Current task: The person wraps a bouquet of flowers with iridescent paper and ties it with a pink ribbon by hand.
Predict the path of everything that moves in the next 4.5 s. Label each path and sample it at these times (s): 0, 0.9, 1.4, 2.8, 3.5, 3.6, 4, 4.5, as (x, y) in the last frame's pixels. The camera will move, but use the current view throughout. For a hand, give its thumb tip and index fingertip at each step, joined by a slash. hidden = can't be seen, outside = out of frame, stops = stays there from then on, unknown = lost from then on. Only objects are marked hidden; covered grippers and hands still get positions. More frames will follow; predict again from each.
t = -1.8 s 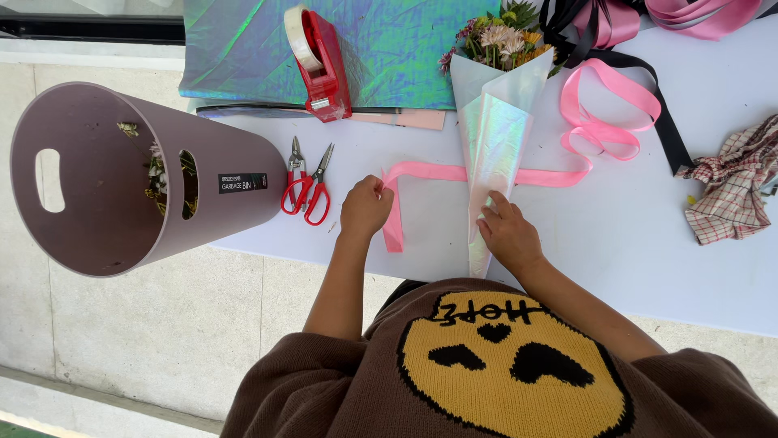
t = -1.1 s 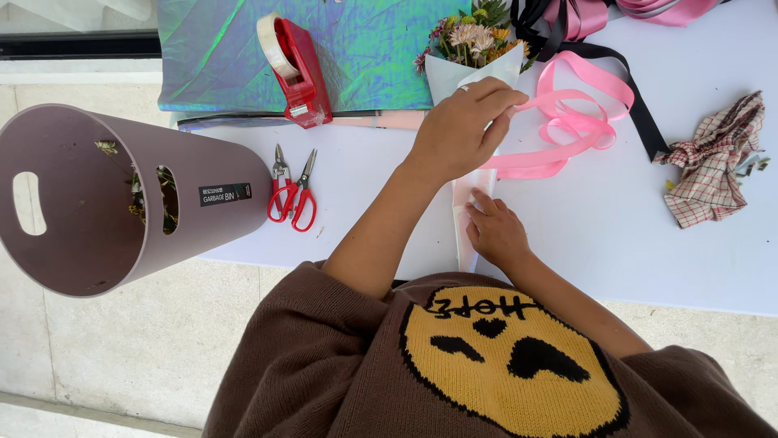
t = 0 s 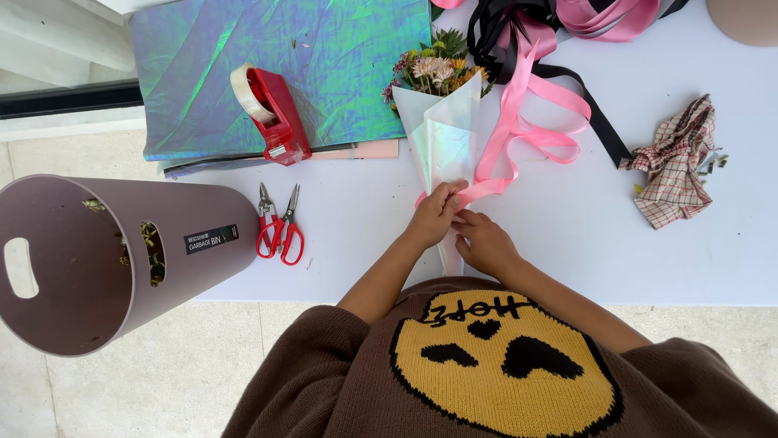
light pink ribbon: (489, 183) (486, 174) (480, 175) (464, 175) (466, 181) (466, 185) (462, 188) (468, 193)
left hand: (461, 197)/(463, 199) (449, 182)/(458, 186) (439, 180)/(452, 181) (458, 194)/(453, 192) (456, 187)/(452, 186) stops
right hand: (458, 237)/(452, 230) (522, 172)/(518, 171) (462, 192)/(459, 187) (477, 196)/(468, 203) (482, 201)/(475, 209) (479, 210)/(473, 219) (461, 185)/(458, 182) (433, 235)/(473, 235)

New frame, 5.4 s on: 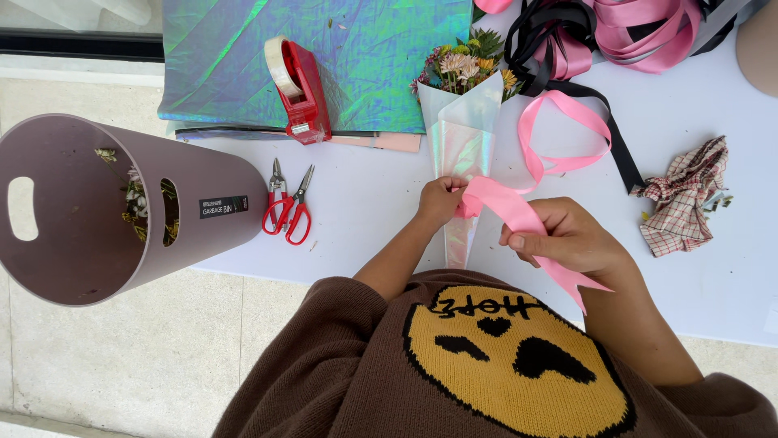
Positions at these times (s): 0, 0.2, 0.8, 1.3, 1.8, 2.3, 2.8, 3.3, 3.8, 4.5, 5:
light pink ribbon: (484, 192) (475, 194) (465, 196) (456, 197) (458, 196) (449, 192) (452, 188) (453, 193) stops
left hand: (474, 189)/(470, 189) (468, 195)/(470, 190) (431, 193)/(431, 171) (340, 185)/(331, 166) (427, 190)/(432, 176) (348, 192)/(333, 166) (420, 195)/(420, 191) (416, 206)/(420, 189) (425, 201)/(425, 201) stops
right hand: (512, 244)/(507, 246) (511, 239)/(529, 220) (490, 203)/(492, 192) (536, 178)/(534, 191) (471, 215)/(477, 201) (474, 208)/(477, 207) (493, 194)/(490, 194) (482, 212)/(481, 196) (487, 208)/(488, 212) (516, 209)/(526, 207) (480, 215)/(483, 200)

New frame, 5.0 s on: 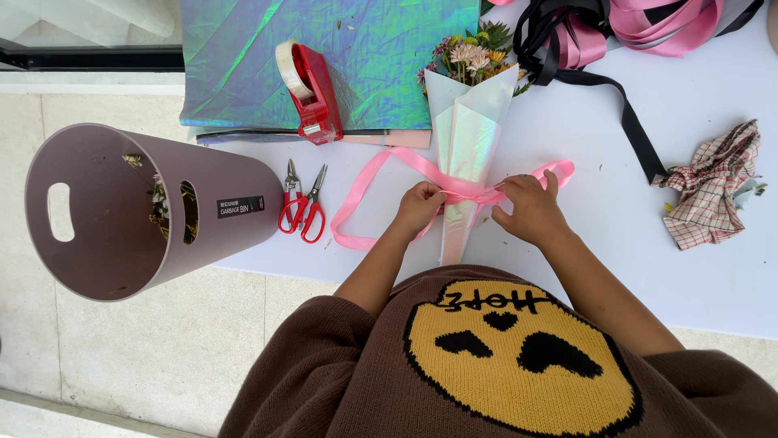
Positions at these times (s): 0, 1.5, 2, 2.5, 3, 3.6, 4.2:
flower bouquet in iridescent wrapping paper: (467, 139) (468, 139) (467, 139) (466, 147) (467, 149) (462, 154) (462, 147)
light pink ribbon: (467, 192) (463, 193) (458, 185) (450, 184) (447, 194) (447, 208) (446, 208)
left hand: (442, 197)/(442, 196) (437, 201)/(439, 191) (436, 176)/(434, 171) (424, 158)/(443, 161) (438, 182)/(453, 181) (429, 222)/(449, 227) (424, 216)/(447, 224)
right hand: (495, 207)/(498, 193) (494, 205)/(493, 194) (485, 196)/(476, 182) (504, 186)/(493, 179) (472, 198)/(462, 186) (478, 192)/(463, 192) (469, 207)/(461, 205)

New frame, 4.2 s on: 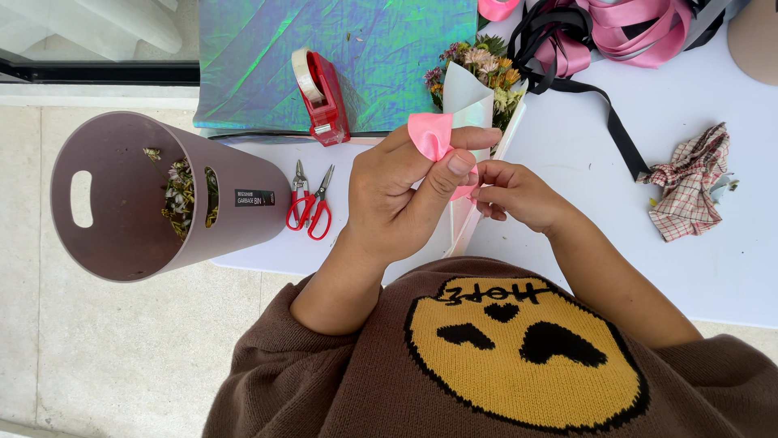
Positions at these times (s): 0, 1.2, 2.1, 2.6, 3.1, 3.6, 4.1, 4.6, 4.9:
flower bouquet in iridescent wrapping paper: (477, 127) (474, 134) (472, 131) (473, 134) (470, 133) (475, 136) (465, 156) stops
light pink ribbon: (462, 183) (469, 156) (481, 151) (477, 154) (474, 167) (496, 196) (476, 198) (464, 204) (455, 204)
left hand: (460, 157)/(475, 172) (402, 172)/(408, 169) (474, 158)/(461, 174) (467, 160)/(458, 165) (469, 155)/(468, 172) (447, 144)/(445, 165) (428, 181)/(424, 201) (417, 196)/(413, 209) (427, 197)/(422, 210)
right hand: (476, 194)/(469, 192) (500, 145)/(499, 165) (490, 174)/(492, 157) (482, 171)/(481, 177) (479, 174)/(487, 157) (563, 184)/(558, 209) (500, 223)/(516, 212) (491, 217)/(495, 217) (473, 215)/(482, 214)

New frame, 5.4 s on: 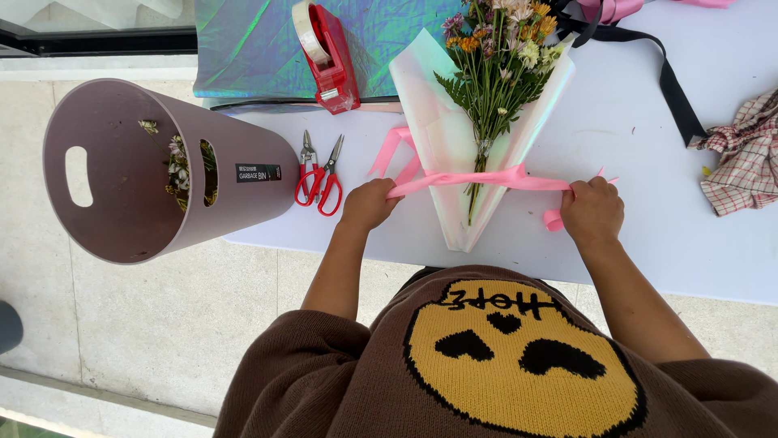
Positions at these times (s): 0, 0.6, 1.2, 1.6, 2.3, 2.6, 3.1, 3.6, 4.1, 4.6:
flower bouquet in iridescent wrapping paper: (484, 124) (487, 122) (495, 110) (498, 111) (496, 113) (493, 114) (494, 117) (493, 119) stops
left hand: (397, 199)/(394, 191) (462, 186)/(447, 170) (446, 166)/(457, 186) (438, 162)/(448, 181) (450, 181)/(453, 161) (438, 186)/(452, 179) (468, 201)/(451, 186) (469, 194)/(458, 190) (467, 200)/(457, 203) (475, 198)/(475, 195)
right hand: (572, 192)/(576, 192) (500, 195)/(511, 188) (524, 158)/(525, 179) (531, 159)/(521, 172) (497, 198)/(501, 200) (505, 193)/(509, 192) (496, 194)/(515, 181) (503, 192)/(506, 197) (477, 194)/(477, 189) (501, 198)/(489, 196)

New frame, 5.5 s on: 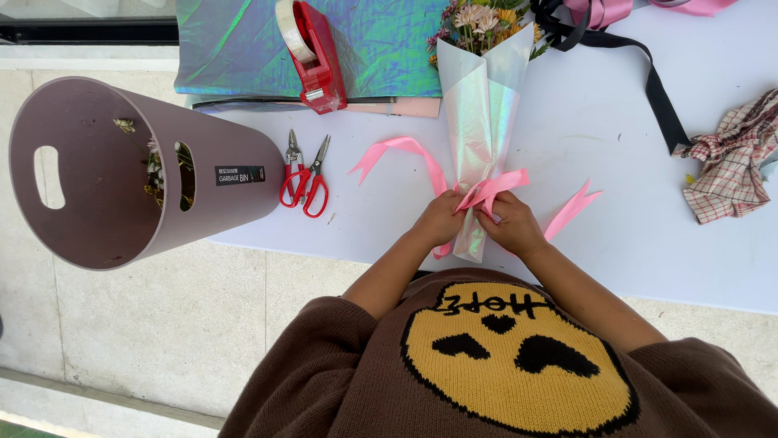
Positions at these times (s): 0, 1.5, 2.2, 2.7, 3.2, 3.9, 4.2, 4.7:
left hand: (464, 208)/(473, 201) (480, 204)/(490, 164) (485, 203)/(482, 159) (485, 204)/(469, 163) (481, 202)/(468, 175) (446, 185)/(437, 190) (473, 187)/(478, 173) (476, 191)/(475, 182)
right hand: (473, 209)/(479, 212) (516, 186)/(508, 194) (505, 190)/(506, 186) (553, 171)/(555, 169) (520, 186)/(520, 183) (535, 184)/(539, 184) (535, 183)/(539, 186) (501, 196)/(502, 187)

